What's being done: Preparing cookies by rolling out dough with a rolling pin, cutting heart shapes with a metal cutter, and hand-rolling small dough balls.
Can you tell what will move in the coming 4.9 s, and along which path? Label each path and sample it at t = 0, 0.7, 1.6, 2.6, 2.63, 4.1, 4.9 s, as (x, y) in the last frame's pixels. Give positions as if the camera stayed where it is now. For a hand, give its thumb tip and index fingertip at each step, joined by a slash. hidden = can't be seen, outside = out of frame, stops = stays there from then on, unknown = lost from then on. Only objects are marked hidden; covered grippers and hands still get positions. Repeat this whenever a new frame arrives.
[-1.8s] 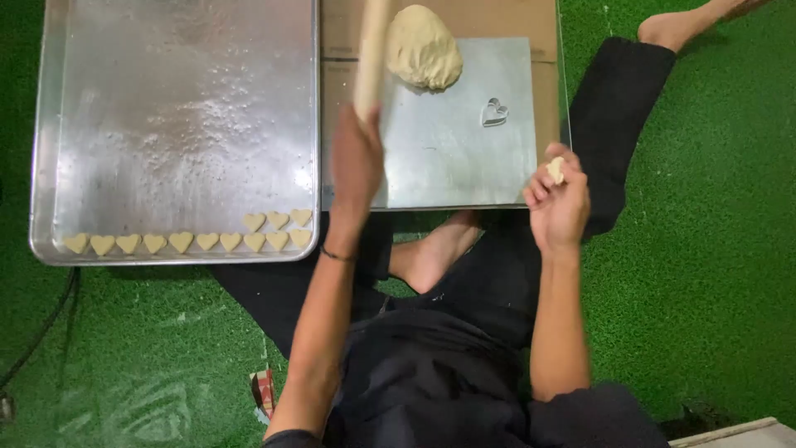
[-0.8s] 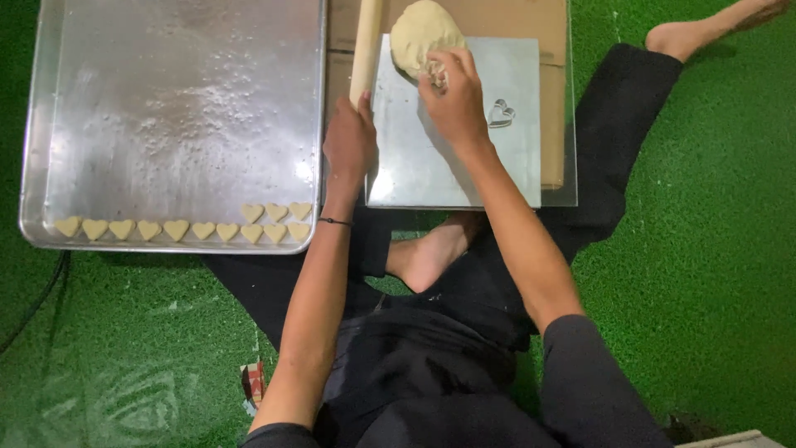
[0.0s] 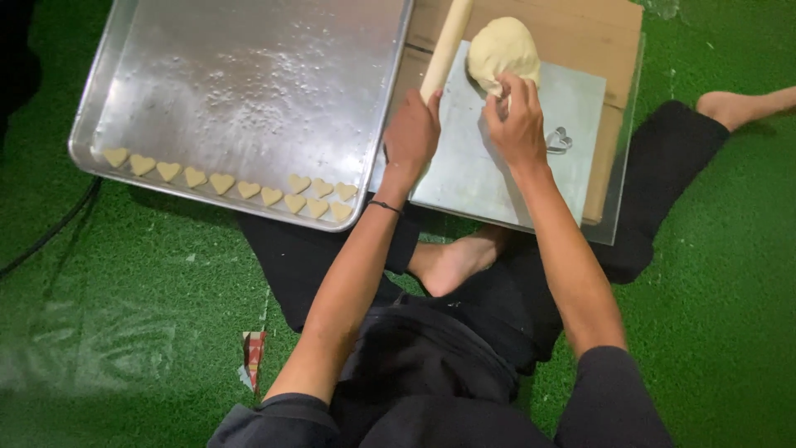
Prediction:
wooden rolling pin: (442, 62) (448, 56) (423, 103) stops
small piece of dough: hidden (517, 110) (521, 156) (492, 161) (493, 163) (493, 158) (479, 166)
left hand: (437, 94)/(418, 108) (444, 96)/(426, 115) (512, 177)/(519, 144) (491, 171)/(494, 150) (492, 173)/(495, 151) (480, 167)/(487, 145) (480, 169)/(477, 165)
right hand: (492, 101)/(498, 76) (500, 108)/(509, 108) (530, 157)/(518, 143) (500, 155)/(523, 143) (501, 155)/(522, 145) (503, 160)/(504, 162) (489, 173)/(486, 178)

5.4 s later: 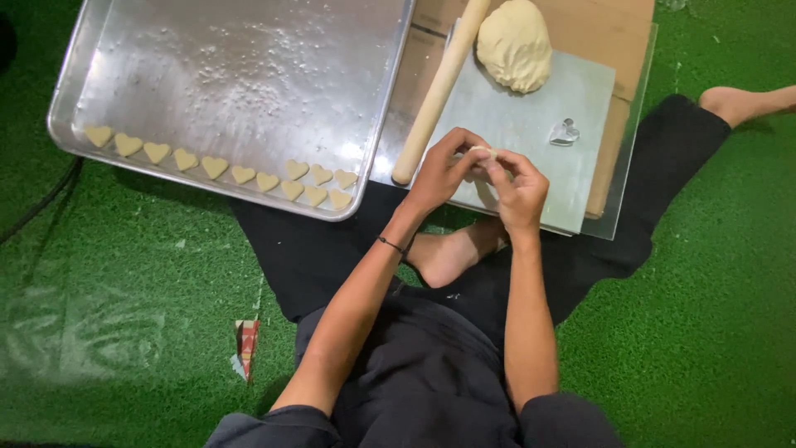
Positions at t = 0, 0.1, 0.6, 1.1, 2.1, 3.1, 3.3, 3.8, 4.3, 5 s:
small piece of dough: (481, 153) (482, 155) (492, 163) (504, 149) (495, 151) (468, 133) (467, 135) (482, 134) (476, 136) (486, 139)
left hand: (487, 155)/(487, 150) (483, 151)/(488, 145) (489, 152)/(486, 130) (496, 157)/(500, 133) (492, 159)/(497, 139) (469, 135)/(477, 126) (467, 138)/(479, 134) (478, 143)/(489, 128) (474, 144)/(477, 127) (477, 143)/(485, 129)
right hand: (489, 163)/(492, 155) (493, 163)/(493, 158) (496, 167)/(504, 167) (511, 152)/(526, 134) (503, 155)/(506, 149) (536, 169)/(537, 158) (516, 144)/(523, 130) (476, 151)/(486, 131) (481, 149)/(487, 140) (481, 152)/(488, 145)

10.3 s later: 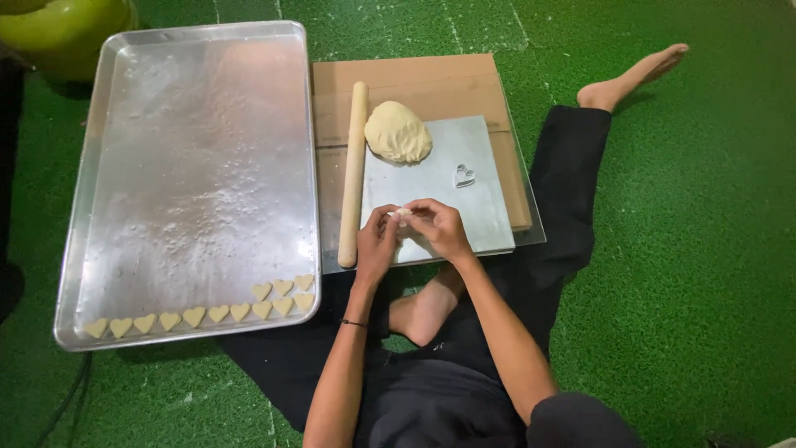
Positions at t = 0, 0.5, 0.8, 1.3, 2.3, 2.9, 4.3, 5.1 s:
small piece of dough: (402, 214) (399, 211) (404, 211) (420, 205) (421, 209) (407, 205) stops
left hand: (396, 216)/(400, 212) (401, 214)/(405, 221) (406, 219)/(396, 213) (406, 217)/(411, 195) (412, 205)/(400, 180) (409, 211)/(405, 195) (404, 209)/(407, 200) (399, 210)/(404, 197)
right hand: (406, 219)/(406, 207) (406, 220)/(404, 210) (416, 215)/(415, 206) (421, 204)/(430, 196) (428, 201)/(426, 201) (415, 205)/(415, 201) stops

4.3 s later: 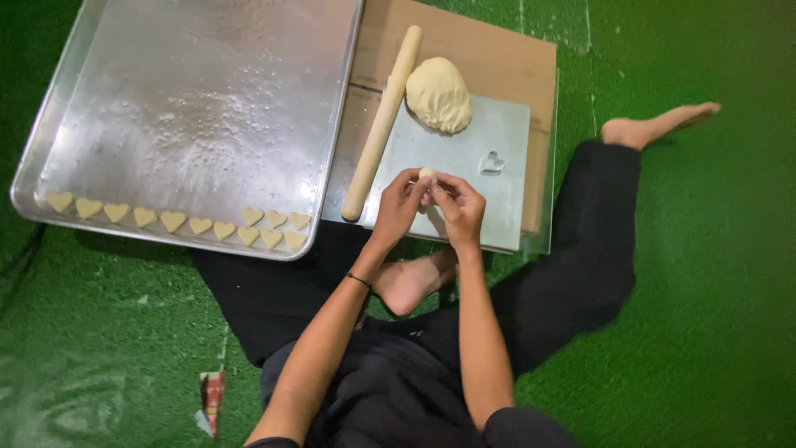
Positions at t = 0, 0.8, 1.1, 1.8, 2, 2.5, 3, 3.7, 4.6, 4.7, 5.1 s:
small piece of dough: (427, 175) (427, 175) (426, 179) (425, 185) (425, 184) (431, 184) (422, 184) (413, 182) (419, 263) (420, 274) (424, 325)
left hand: (426, 180)/(431, 172) (423, 179)/(430, 167) (425, 182)/(427, 175) (425, 188)/(426, 184) (423, 186)/(423, 187) (424, 188)/(433, 178) (426, 187)/(425, 186) (417, 185)/(422, 176) (424, 263)/(432, 229) (411, 260)/(421, 225) (402, 275)/(429, 234)
right hand: (433, 185)/(435, 175) (435, 183)/(438, 173) (430, 189)/(434, 175) (433, 190)/(436, 189) (429, 193)/(432, 187) (437, 188)/(441, 180) (432, 191)/(434, 184) (471, 180)/(481, 170) (434, 331)/(422, 245) (432, 368)/(419, 258) (414, 391)/(421, 271)

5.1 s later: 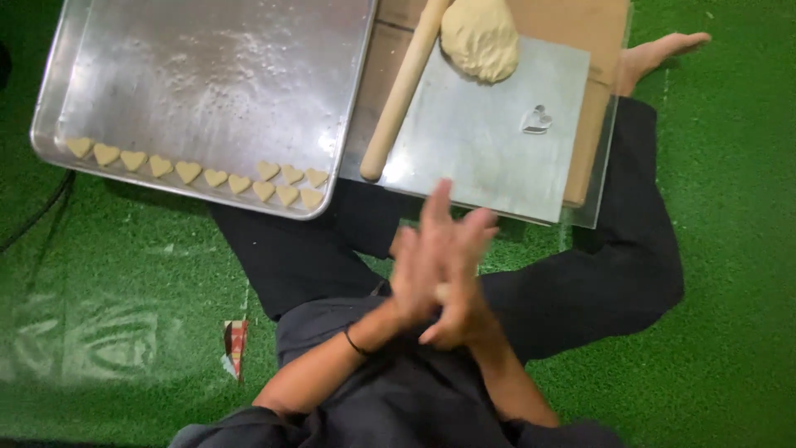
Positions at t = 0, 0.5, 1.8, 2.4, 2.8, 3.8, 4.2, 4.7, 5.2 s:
small piece of dough: (442, 292) hidden hidden hidden hidden hidden hidden (417, 231) (440, 198)
left hand: (421, 237)/(456, 192) (457, 260)/(475, 223) (368, 226)/(423, 184) (394, 270)/(435, 190) (391, 226)/(444, 191) (404, 221)/(460, 186) (428, 248)/(472, 204) (405, 182)/(432, 165) (447, 207)/(451, 183)
right hand: (425, 359)/(442, 235) (414, 317)/(473, 227) (383, 336)/(415, 231) (358, 326)/(371, 235) (400, 302)/(408, 221) (405, 322)/(404, 221) (398, 295)/(411, 209) (421, 243)/(420, 218) (458, 206)/(453, 196)

